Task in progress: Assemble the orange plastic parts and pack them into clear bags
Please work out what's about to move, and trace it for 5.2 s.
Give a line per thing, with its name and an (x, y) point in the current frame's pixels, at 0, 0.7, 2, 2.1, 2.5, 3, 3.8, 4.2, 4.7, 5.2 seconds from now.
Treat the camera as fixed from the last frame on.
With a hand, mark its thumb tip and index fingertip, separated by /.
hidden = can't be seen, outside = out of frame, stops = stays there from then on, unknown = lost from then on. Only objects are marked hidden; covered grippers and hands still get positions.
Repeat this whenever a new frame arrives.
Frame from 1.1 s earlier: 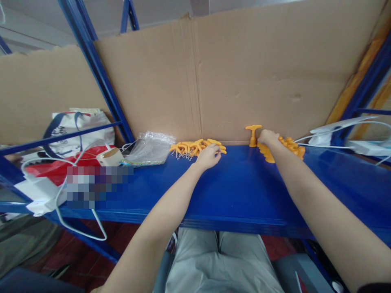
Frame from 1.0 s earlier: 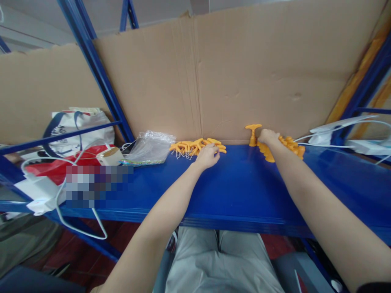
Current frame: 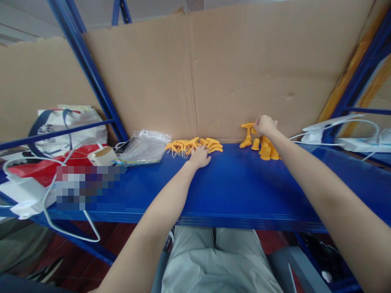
orange bell-shaped plastic sleeve: (255, 130) (237, 151) (232, 150) (232, 150) (231, 150) (230, 148) (230, 152) (237, 147) (233, 151) (232, 152)
orange T-handle with metal spiral: hidden hidden (214, 156) (214, 154) (215, 152) (213, 149) (211, 144) (214, 146) (217, 148) (217, 152)
left hand: (210, 157)/(210, 151) (211, 158)/(212, 154) (212, 156)/(213, 157) (211, 154)/(212, 153) (209, 152)/(210, 152) (208, 152)/(211, 151) (207, 147)/(209, 145) (207, 148)/(212, 146) (214, 150)/(215, 148) (215, 154)/(219, 151)
right hand: (251, 126)/(254, 126) (235, 147)/(234, 145) (233, 152)/(229, 149) (234, 152)/(229, 147) (235, 152)/(231, 146) (228, 151)/(228, 142) (232, 154)/(230, 151) (237, 151)/(234, 150) (233, 153)/(228, 148) (233, 155)/(227, 146)

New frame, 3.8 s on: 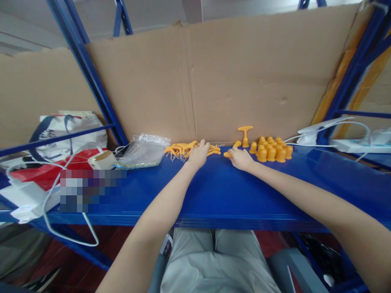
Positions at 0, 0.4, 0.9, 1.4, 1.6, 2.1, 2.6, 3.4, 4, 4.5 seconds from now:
orange bell-shaped plastic sleeve: (228, 155) (235, 150) (231, 153) stops
orange T-handle with metal spiral: (209, 147) (212, 149) (215, 151) (215, 155) (214, 154) (214, 153) (215, 152) stops
left hand: (205, 150)/(208, 148) (205, 151)/(210, 149) (212, 153)/(213, 151) (213, 156)/(217, 154) (212, 155)/(215, 154) (213, 155)/(215, 154) (215, 154)/(216, 153) stops
right hand: (230, 156)/(228, 153) (235, 154)/(232, 152) (231, 155)/(226, 150) (231, 157)/(225, 149) (229, 158)/(226, 150) (229, 153)/(228, 148) (230, 145)/(233, 158) (228, 149)/(232, 157) (229, 145)/(232, 158) (228, 148)/(230, 158)

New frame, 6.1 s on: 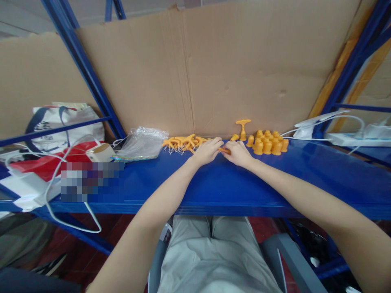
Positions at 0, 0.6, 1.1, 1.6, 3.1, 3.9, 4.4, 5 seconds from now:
orange bell-shaped plastic sleeve: (225, 151) (242, 136) (240, 137) (240, 136) (242, 136) hidden hidden hidden
orange T-handle with metal spiral: (219, 148) (240, 123) (241, 123) (241, 122) (241, 122) (244, 122) stops
left hand: (220, 149)/(224, 145) (204, 143)/(208, 136) (207, 146)/(211, 141) (218, 146)/(222, 142) (231, 151)/(232, 152) (227, 150)/(229, 153) (224, 151)/(228, 151) (229, 154)/(235, 153)
right hand: (222, 152)/(221, 152) (235, 132)/(236, 134) (237, 131)/(239, 131) (237, 131)/(238, 133) (235, 127)/(235, 130) (240, 140)/(239, 139) (237, 142)/(240, 141) (239, 137)/(242, 137)

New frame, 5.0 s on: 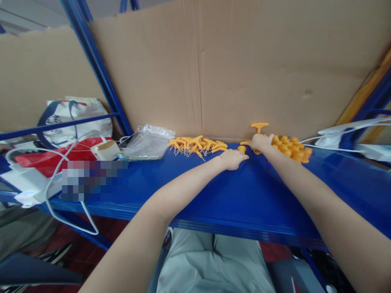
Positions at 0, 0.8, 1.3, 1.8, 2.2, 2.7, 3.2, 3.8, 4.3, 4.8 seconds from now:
orange bell-shaped plastic sleeve: (242, 150) (244, 152) (244, 152) (244, 152) (240, 156) (235, 160) (235, 157) (234, 154) (234, 155) (230, 154)
orange T-handle with metal spiral: hidden hidden hidden hidden hidden (213, 131) (209, 145) (208, 149) (209, 148) (216, 150)
left hand: (238, 160)/(245, 159) (215, 151)/(221, 150) (217, 150)/(218, 152) (217, 150)/(217, 148) (219, 147)/(216, 149) (208, 142)/(217, 139) (206, 144)/(212, 144) (204, 151)/(211, 149) (205, 150)/(208, 150) (215, 151)/(217, 152)
right hand: (250, 141)/(253, 142) (265, 148)/(262, 148) (251, 150)/(250, 148) (249, 150)/(241, 142) (243, 153)/(236, 155) (238, 156)/(232, 157) (240, 155)/(231, 152) (237, 156)/(233, 151) (237, 156)/(232, 152) (231, 155)/(225, 149)

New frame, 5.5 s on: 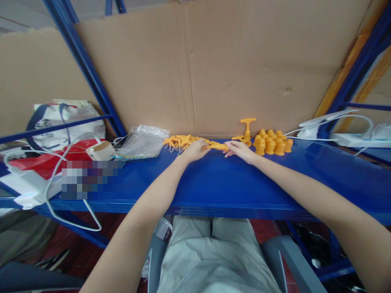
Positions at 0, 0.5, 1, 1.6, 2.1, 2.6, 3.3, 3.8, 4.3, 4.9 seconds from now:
orange bell-shaped plastic sleeve: (222, 147) (222, 145) (221, 146) (223, 146) (227, 137) (237, 138) (236, 143) (231, 143) (229, 144) (227, 144)
orange T-handle with metal spiral: (210, 146) (209, 145) (210, 145) (211, 145) (212, 138) (228, 135) (226, 139) stops
left hand: (209, 148)/(210, 150) (209, 147)/(210, 148) (210, 147)/(209, 148) (211, 148)/(210, 148) (210, 146)/(211, 136) (206, 153)/(207, 151) (205, 152)/(205, 153) (206, 153)/(210, 154) (206, 152)/(209, 154) (206, 141)/(209, 142)
right hand: (223, 143)/(221, 144) (222, 147)/(223, 143) (222, 143)/(223, 147) (223, 139)/(225, 150) (227, 138)/(229, 134) (236, 142)/(236, 139) (233, 146)/(234, 136) (233, 145)/(229, 144) (228, 144)/(224, 142) (245, 135)/(245, 131)

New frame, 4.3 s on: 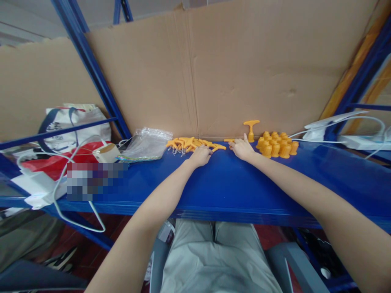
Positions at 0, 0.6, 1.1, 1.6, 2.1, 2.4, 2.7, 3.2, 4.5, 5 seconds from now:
orange bell-shaped plastic sleeve: hidden hidden (266, 137) (260, 144) (241, 151) (237, 154) (233, 152) (231, 149) stops
orange T-handle with metal spiral: (218, 147) (217, 149) (215, 154) (213, 156) (212, 158) (211, 158) (212, 155) (212, 151) stops
left hand: (209, 155)/(212, 156) (209, 143)/(212, 144) (213, 143)/(214, 143) (222, 157)/(216, 157) (214, 158)/(211, 160) (214, 158)/(211, 160) (215, 157)/(214, 154) (212, 152)/(213, 148) (216, 151)/(213, 147) (216, 151)/(213, 148)
right hand: (231, 146)/(227, 144) (249, 137)/(248, 133) (261, 143)/(265, 144) (257, 150)/(262, 149) (243, 156)/(239, 153) (239, 156)/(234, 154) (233, 155)/(227, 152) (230, 153)/(225, 145) (231, 148)/(231, 147) (230, 148)/(235, 150)

